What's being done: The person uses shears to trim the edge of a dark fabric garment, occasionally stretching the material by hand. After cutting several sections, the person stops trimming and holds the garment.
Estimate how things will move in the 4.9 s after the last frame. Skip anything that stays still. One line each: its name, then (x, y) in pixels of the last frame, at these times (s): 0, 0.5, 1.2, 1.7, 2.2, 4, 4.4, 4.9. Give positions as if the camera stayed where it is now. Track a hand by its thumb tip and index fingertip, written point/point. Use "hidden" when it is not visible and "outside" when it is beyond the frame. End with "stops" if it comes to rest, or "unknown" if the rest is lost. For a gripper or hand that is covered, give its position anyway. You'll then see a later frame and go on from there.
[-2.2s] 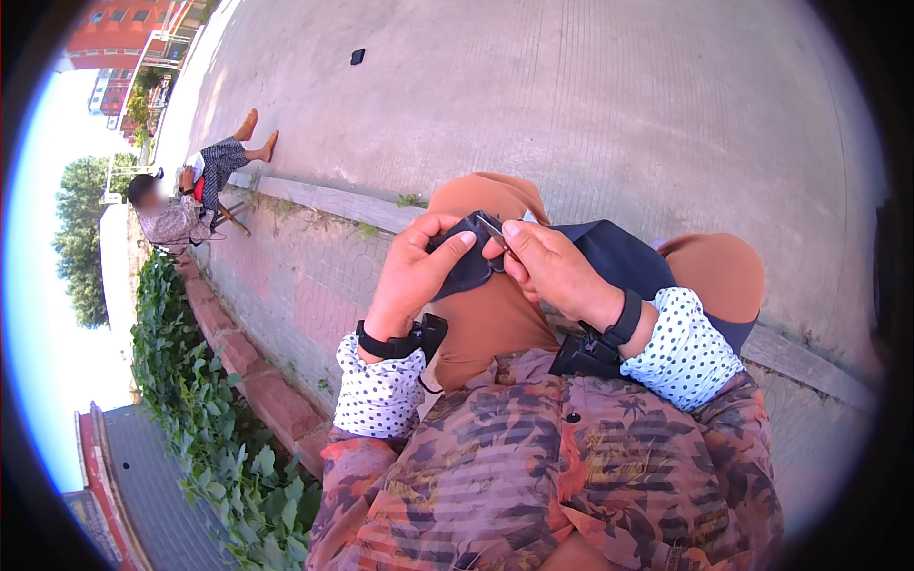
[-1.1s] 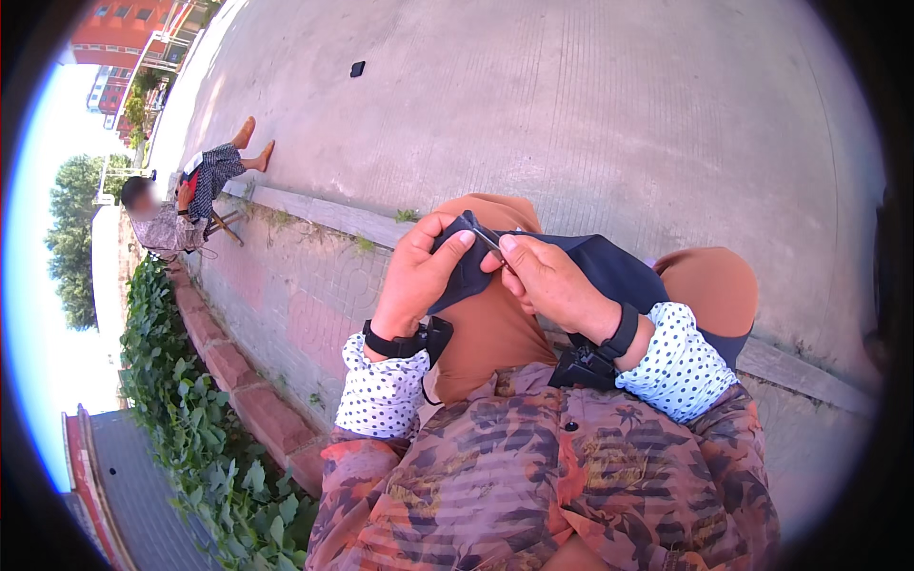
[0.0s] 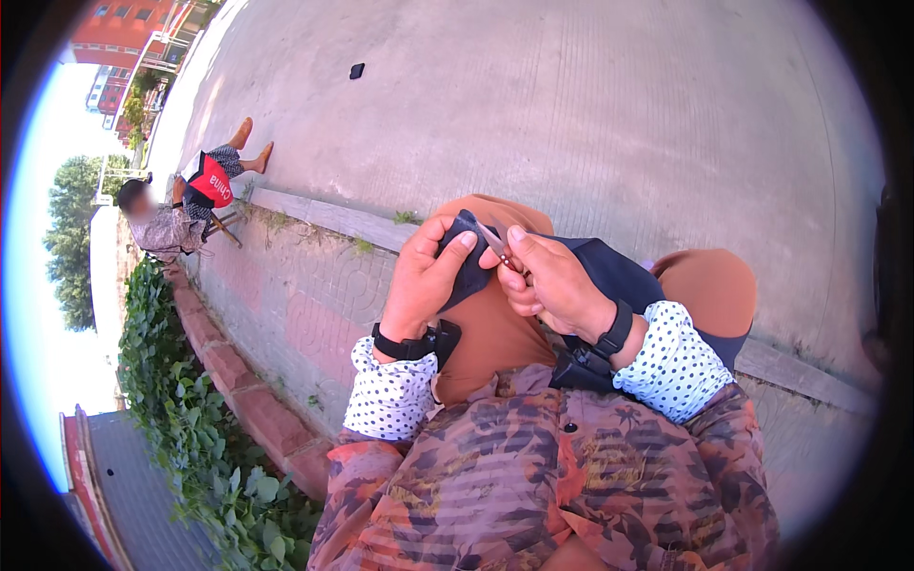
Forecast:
small metal thread snips: (501, 250) (493, 247) (490, 239) (502, 245) (492, 248) (520, 214) (517, 205) (527, 209)
dark navy garment with white panel: (594, 260) (591, 256) (588, 256) (598, 254) (592, 256) (534, 290) (538, 289) (541, 275)
right hand: (518, 230)/(494, 266) (510, 238)/(496, 274) (507, 240)/(497, 268) (512, 219)/(492, 260) (510, 239)/(498, 277) (504, 229)/(502, 224) (505, 218)/(507, 222) (519, 219)/(520, 227)

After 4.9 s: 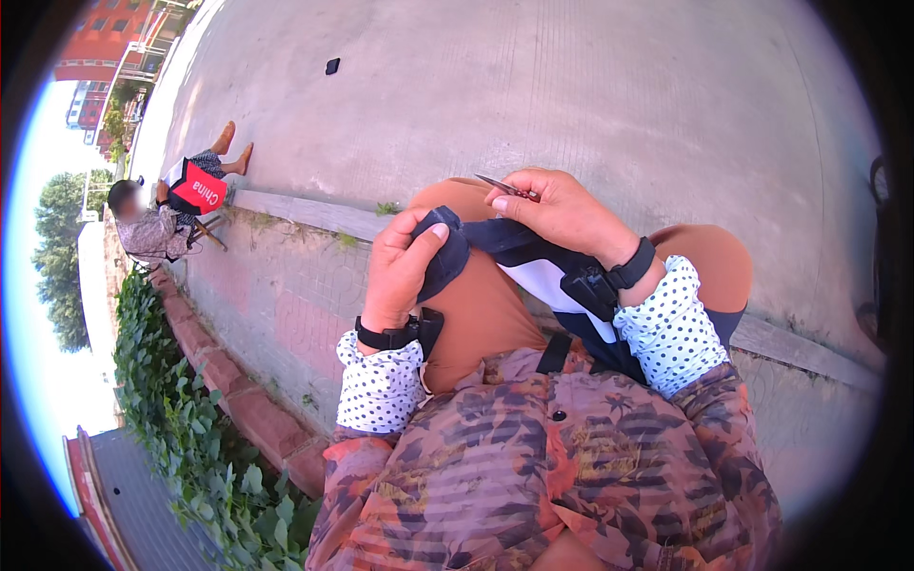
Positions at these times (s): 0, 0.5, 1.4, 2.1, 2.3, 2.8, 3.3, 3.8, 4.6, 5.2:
small metal thread snips: (507, 188) (517, 173) (483, 224) (482, 221) (480, 213) (480, 222) stops
dark navy garment with white panel: (526, 254) (525, 248) hidden (598, 237) stops
right hand: (500, 199)/(501, 207) (504, 194)/(512, 199) (498, 214)/(487, 244) (496, 214)/(488, 241) (494, 206)/(481, 233) (496, 216)/(486, 245) stops

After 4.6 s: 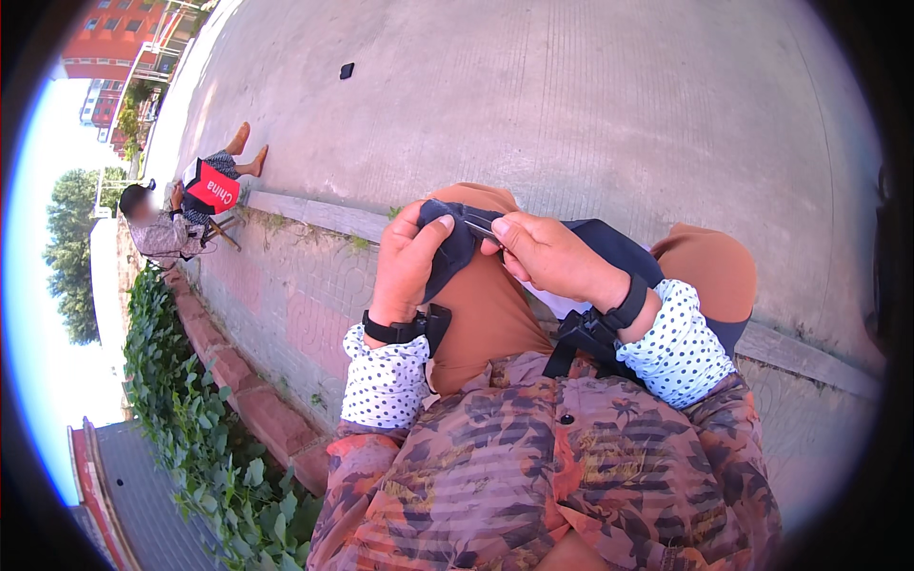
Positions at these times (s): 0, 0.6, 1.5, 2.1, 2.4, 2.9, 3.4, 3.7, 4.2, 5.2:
small metal thread snips: (486, 230) (485, 224) (484, 219) (485, 218) (485, 214) (485, 222) (485, 220) (486, 216) (503, 200) (516, 186)
dark navy garment with white panel: (600, 241) (602, 241) (600, 236) (601, 237) (600, 238) (598, 238) (599, 238) (599, 236) (525, 269) (535, 258)
left hand: (446, 218)/(454, 210) (449, 218)/(457, 210) (457, 218)/(458, 210) (458, 219)/(460, 209) (462, 221)/(465, 215) (453, 219)/(457, 211) (456, 219)/(459, 211) (460, 220)/(463, 212) (459, 220)/(465, 213) (476, 234)/(480, 222)
right hand: (500, 219)/(492, 250) (498, 216)/(489, 244) (497, 214)/(492, 233) (498, 216)/(492, 234) (499, 211)/(487, 231) (500, 216)/(492, 243) (501, 217)/(492, 238) (501, 210)/(492, 234) (491, 219)/(496, 217) (506, 206)/(514, 210)

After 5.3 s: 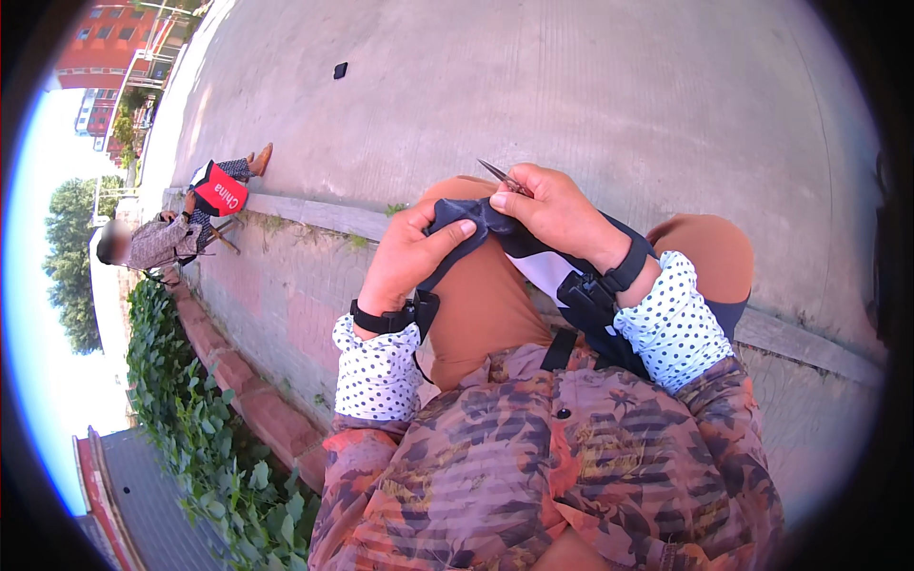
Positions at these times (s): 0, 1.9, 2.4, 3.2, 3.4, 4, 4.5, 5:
small metal thread snips: (506, 180) (508, 188) (514, 190) (492, 223) (491, 225) (489, 222) (486, 220) (497, 211)
dark navy garment with white panel: (528, 251) (508, 252) (513, 253) (594, 230) (592, 229) (587, 231) (582, 233) (594, 227)
left hand: (468, 228)/(471, 216) (471, 221)/(472, 219) (477, 221)/(477, 219) (457, 219)/(465, 211) (458, 219)/(465, 211) (458, 214)/(465, 208) (454, 202)/(464, 202) (444, 201)/(456, 200)
right hand: (497, 198)/(505, 204) (495, 205)/(501, 210) (500, 206)/(506, 211) (506, 219)/(496, 246) (503, 220)/(495, 248) (502, 211)/(490, 247) (500, 212)/(483, 243) (508, 194)/(493, 232)

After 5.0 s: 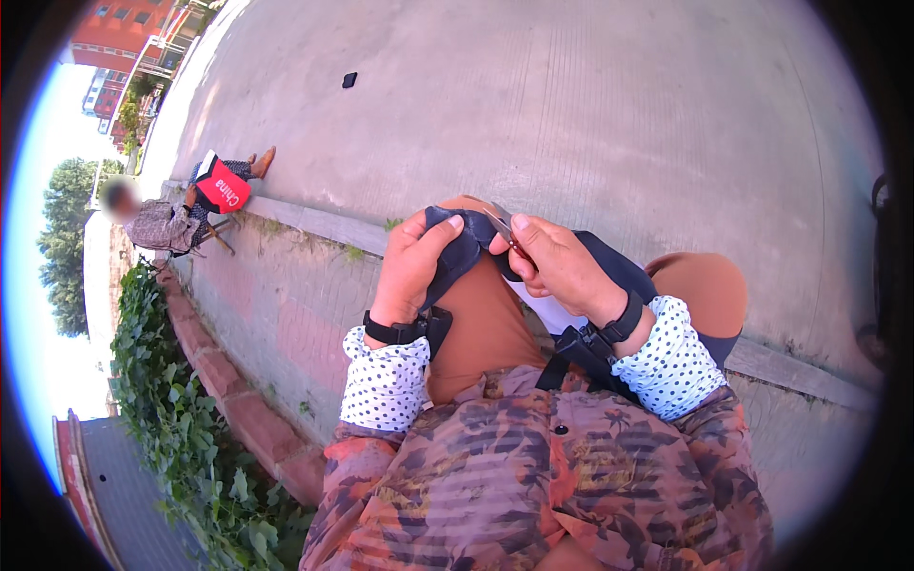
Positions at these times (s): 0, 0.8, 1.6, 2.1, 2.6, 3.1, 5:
small metal thread snips: (507, 233) (495, 241) (493, 243) (493, 237) (518, 208) (494, 207) (541, 213)
dark navy garment with white panel: (600, 254) (590, 255) (586, 255) (585, 255) (519, 282) (508, 274) (508, 247)
left hand: (455, 220)/(466, 219) (462, 224)/(474, 225) (456, 220)/(467, 222) (457, 219)/(470, 217) (467, 225)/(479, 223) (469, 242)/(477, 219) (480, 295)/(469, 311)
right hand: (520, 217)/(501, 254) (509, 233)/(495, 269) (506, 235)/(492, 269) (507, 232)/(491, 263) (528, 196)/(502, 222) (493, 221)/(496, 222) (521, 228)/(529, 230)

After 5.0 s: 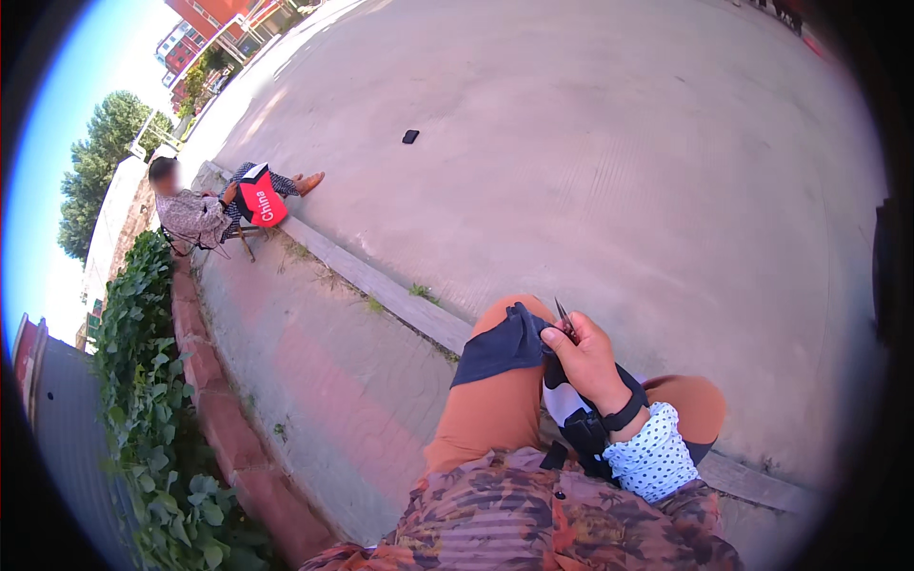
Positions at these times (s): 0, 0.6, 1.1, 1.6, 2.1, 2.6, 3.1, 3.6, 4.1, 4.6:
small metal thread snips: (567, 324) (573, 331) (568, 314) (575, 317) (571, 309) (561, 309) (546, 345) stops
dark navy garment with white panel: (531, 347) (534, 346) (545, 344) (560, 368) (560, 366) (557, 367) (611, 357) stops
left hand: (490, 380)/(476, 390) (559, 330)/(547, 334) (383, 381)/(388, 380) (522, 347)/(516, 325) (530, 335)/(537, 329) (530, 339)/(533, 334) (515, 338)/(519, 334) (515, 337)/(521, 329) (512, 337)/(520, 329) (522, 322)/(524, 326)
right hand: (547, 333)/(553, 336) (553, 339)/(561, 344) (551, 322)/(552, 331) (556, 327)/(559, 337) (554, 318)/(554, 330) (545, 320)/(547, 331) (560, 346)/(542, 376) (555, 350)/(541, 383) (551, 349)/(536, 377) (559, 340)/(536, 369)

